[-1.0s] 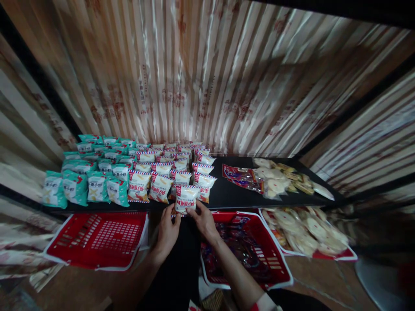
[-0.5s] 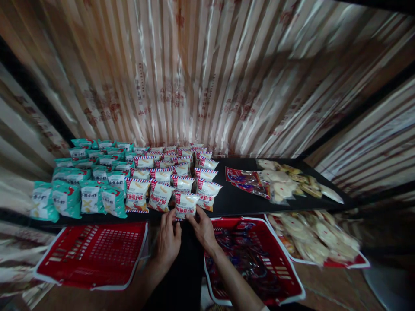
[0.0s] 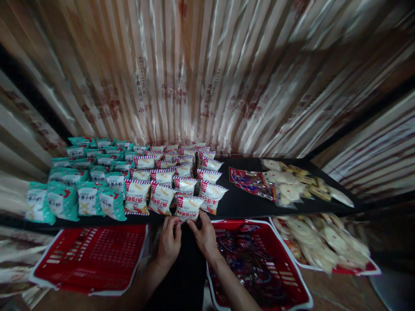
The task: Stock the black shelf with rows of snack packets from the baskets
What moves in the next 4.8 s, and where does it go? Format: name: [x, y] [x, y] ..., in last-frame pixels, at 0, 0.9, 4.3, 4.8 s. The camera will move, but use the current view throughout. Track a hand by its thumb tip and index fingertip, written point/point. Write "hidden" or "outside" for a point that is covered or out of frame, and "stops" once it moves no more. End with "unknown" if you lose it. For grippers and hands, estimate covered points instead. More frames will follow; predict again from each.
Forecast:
left hand: [177, 225]/[181, 222] [178, 226]/[181, 228] [185, 149]/[187, 149] [186, 143]/[183, 143]
right hand: [190, 219]/[193, 210] [202, 216]/[205, 206] [191, 150]/[187, 152] [192, 148]/[189, 148]

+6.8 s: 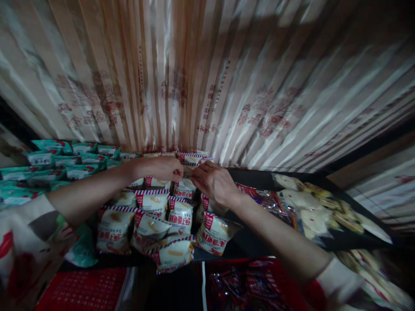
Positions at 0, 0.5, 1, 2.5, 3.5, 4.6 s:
white snack packet with red lettering: [174, 254] [174, 254] [174, 254] [174, 254] [171, 247] [179, 230]
white snack packet with red lettering: [181, 213] [176, 224] [178, 219] [177, 212] [182, 201] [182, 201]
left hand: [177, 179]/[178, 183] [168, 214]/[166, 220] outside [173, 282]/[181, 288] [172, 282]/[179, 289] [155, 267]/[160, 251]

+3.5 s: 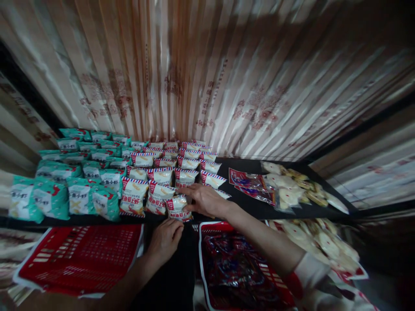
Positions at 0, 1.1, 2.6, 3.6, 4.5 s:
white snack packet with red lettering: [178, 207] [184, 197] stops
left hand: [180, 227]/[184, 232] [167, 220]/[170, 211] [169, 223]/[173, 220] [185, 228]/[187, 217] [203, 223]/[200, 208]
right hand: [185, 208]/[178, 191] [189, 195]/[189, 188] [188, 191]/[187, 183] [214, 213]/[220, 197] [228, 195]/[225, 182]

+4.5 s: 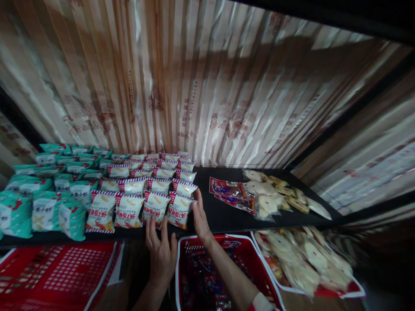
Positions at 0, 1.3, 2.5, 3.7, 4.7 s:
left hand: [171, 233]/[166, 216] [184, 221]/[173, 204] [135, 248]/[134, 228] [130, 210]/[125, 194] [65, 238]/[64, 222]
right hand: [195, 201]/[198, 189] [197, 157]/[187, 158] [172, 260]/[171, 238] [159, 254]/[158, 234] [147, 272]/[148, 257]

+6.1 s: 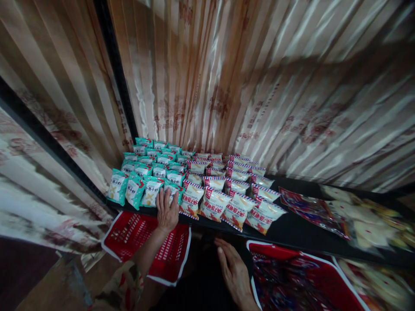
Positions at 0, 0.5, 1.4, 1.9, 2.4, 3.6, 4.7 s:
left hand: [176, 204]/[178, 193] [176, 204]/[178, 193] [189, 209]/[190, 196] [174, 209]/[170, 197] [160, 200]/[144, 189] [155, 199]/[149, 188] [189, 214]/[188, 200]
right hand: [219, 250]/[214, 243] [218, 249]/[215, 236] [209, 223]/[208, 207] [202, 224]/[200, 210] [201, 221]/[199, 206] [206, 225]/[205, 209] [208, 225]/[204, 207]

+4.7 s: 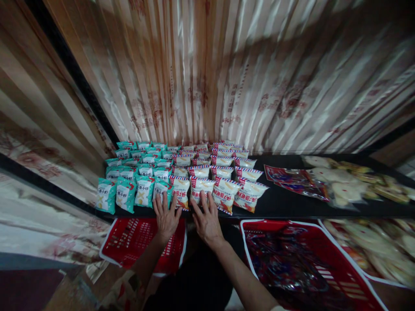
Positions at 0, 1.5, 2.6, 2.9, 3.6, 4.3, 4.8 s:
right hand: [197, 214]/[191, 198] [220, 211]/[222, 195] [245, 214]/[254, 200] [245, 203]/[262, 192] [243, 199]/[261, 188] [264, 196]/[265, 185] [264, 175]/[248, 171]

